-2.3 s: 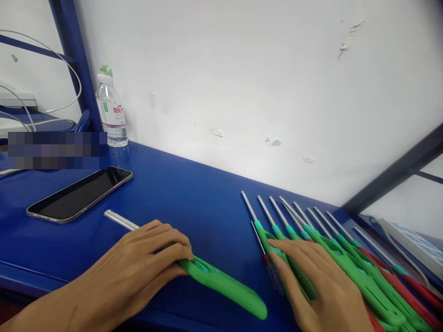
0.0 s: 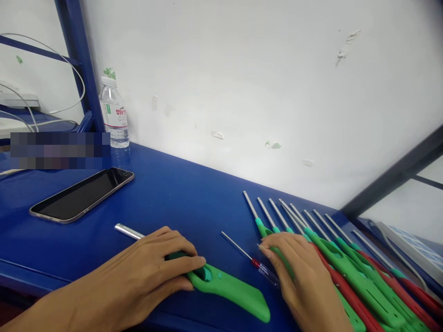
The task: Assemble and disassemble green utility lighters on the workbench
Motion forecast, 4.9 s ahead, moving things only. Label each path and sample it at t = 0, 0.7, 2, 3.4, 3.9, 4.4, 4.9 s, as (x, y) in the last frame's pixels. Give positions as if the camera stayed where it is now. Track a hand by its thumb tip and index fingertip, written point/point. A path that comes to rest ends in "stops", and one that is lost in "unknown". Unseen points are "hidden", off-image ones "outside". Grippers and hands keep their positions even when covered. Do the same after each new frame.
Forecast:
green utility lighter: (199, 275) (189, 270) (185, 269) (184, 267) (180, 259) stops
small screwdriver with red and clear handle: (253, 261) (253, 261) (253, 261) (254, 262) (259, 245) (296, 265) (291, 268)
left hand: (191, 281)/(213, 266) (189, 279)/(204, 251) (186, 276)/(204, 249) (187, 275)/(204, 246) (187, 267)/(201, 238) stops
right hand: (270, 248)/(260, 252) (259, 272)/(255, 284) (253, 273)/(250, 291) (260, 260)/(255, 261) (268, 253)/(258, 246) (296, 263)/(327, 259) (291, 267)/(309, 255)

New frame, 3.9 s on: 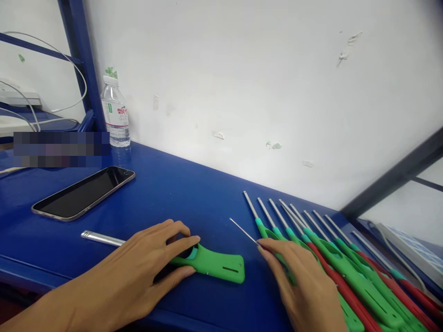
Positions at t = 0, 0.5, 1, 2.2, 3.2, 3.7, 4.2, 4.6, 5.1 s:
small screwdriver with red and clear handle: (259, 244) (295, 264) (290, 267) (272, 266) (271, 268) (271, 268) (268, 266) (269, 267) (274, 273)
left hand: (187, 266)/(201, 237) (186, 266)/(200, 237) (189, 268)/(202, 240) (189, 268)/(201, 246) (191, 271)/(201, 247) (192, 274)/(203, 248) (192, 270)/(202, 247) (192, 272)/(201, 249) (193, 268)/(204, 244)
right hand: (268, 252)/(257, 245) (295, 263)/(326, 259) (290, 267)/(309, 254) (272, 260)/(270, 246) (269, 260)/(270, 255) (291, 260)/(277, 240) (277, 256)/(279, 238) (277, 259)/(276, 247) (267, 270)/(269, 265)

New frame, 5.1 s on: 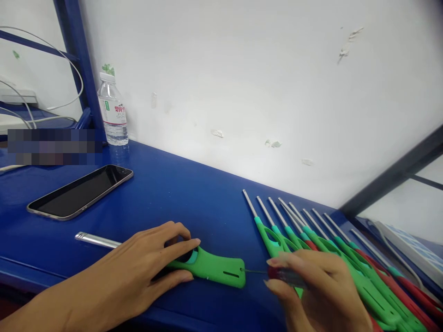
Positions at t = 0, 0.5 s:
small screwdriver with red and clear handle: (273, 272) (292, 261)
right hand: (265, 269)/(268, 264) (267, 253)/(273, 230)

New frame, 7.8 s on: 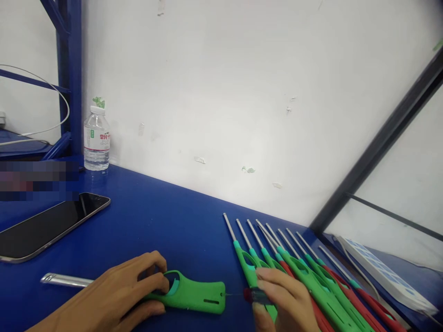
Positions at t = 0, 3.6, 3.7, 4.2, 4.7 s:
green utility lighter: (156, 290) (155, 292) (155, 291) (156, 291) (160, 280)
small screwdriver with red and clear handle: hidden (247, 291) (247, 285) (249, 270) (223, 266)
left hand: (162, 295)/(163, 302) (164, 295)/(165, 301) (164, 297)/(164, 302) (166, 299)/(163, 300) (161, 286)/(164, 280)

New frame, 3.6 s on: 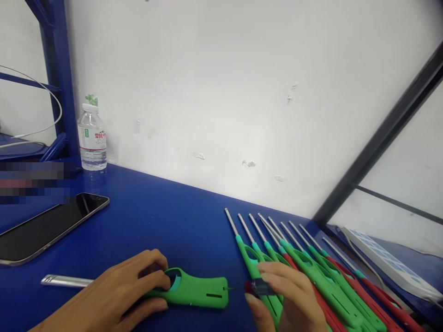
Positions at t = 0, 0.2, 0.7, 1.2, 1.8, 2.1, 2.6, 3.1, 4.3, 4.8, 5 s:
green utility lighter: (157, 289) (158, 287) (158, 287) (161, 277) (148, 266) (154, 271) (153, 272) (150, 273) (159, 280) stops
small screwdriver with red and clear handle: (249, 287) (249, 280) (251, 265) (225, 261) (225, 260) (260, 247) (258, 254) (230, 257) (228, 265) (236, 269) (235, 264)
left hand: (166, 291)/(168, 297) (167, 293)/(167, 298) (168, 295)/(166, 296) (163, 284)/(166, 277) (167, 271)/(162, 268) (168, 278)/(165, 275) (170, 280)/(166, 279) (171, 281)/(167, 279) (164, 284)/(165, 291) stops
right hand: (253, 282)/(255, 281) (263, 275)/(262, 266) (256, 275)/(261, 299) (234, 268)/(222, 260) (234, 267)/(226, 259) (269, 255)/(275, 245) (268, 237)/(256, 235) (231, 250)/(218, 242) (223, 256)/(212, 258) (235, 246)/(223, 250) (243, 245)/(225, 236)

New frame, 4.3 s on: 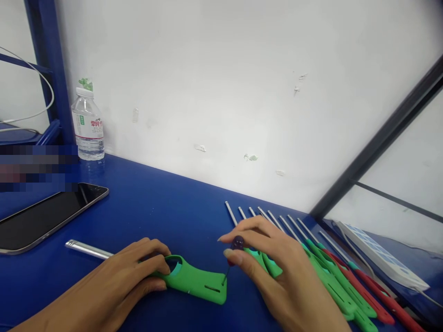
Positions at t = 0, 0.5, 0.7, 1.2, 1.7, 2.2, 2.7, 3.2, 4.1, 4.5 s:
small screwdriver with red and clear handle: (233, 256) (241, 261) (241, 256) (239, 262) (241, 259) (240, 252) (241, 255) (242, 254) (247, 227) (225, 254)
right hand: (227, 248)/(216, 250) (240, 238)/(228, 242) (248, 238)/(230, 228) (238, 250)/(236, 251) (242, 241)/(237, 241) (247, 235)/(235, 230) (249, 234)/(230, 229) (239, 231)/(247, 241) (256, 227)/(240, 226) (246, 251)/(220, 244)

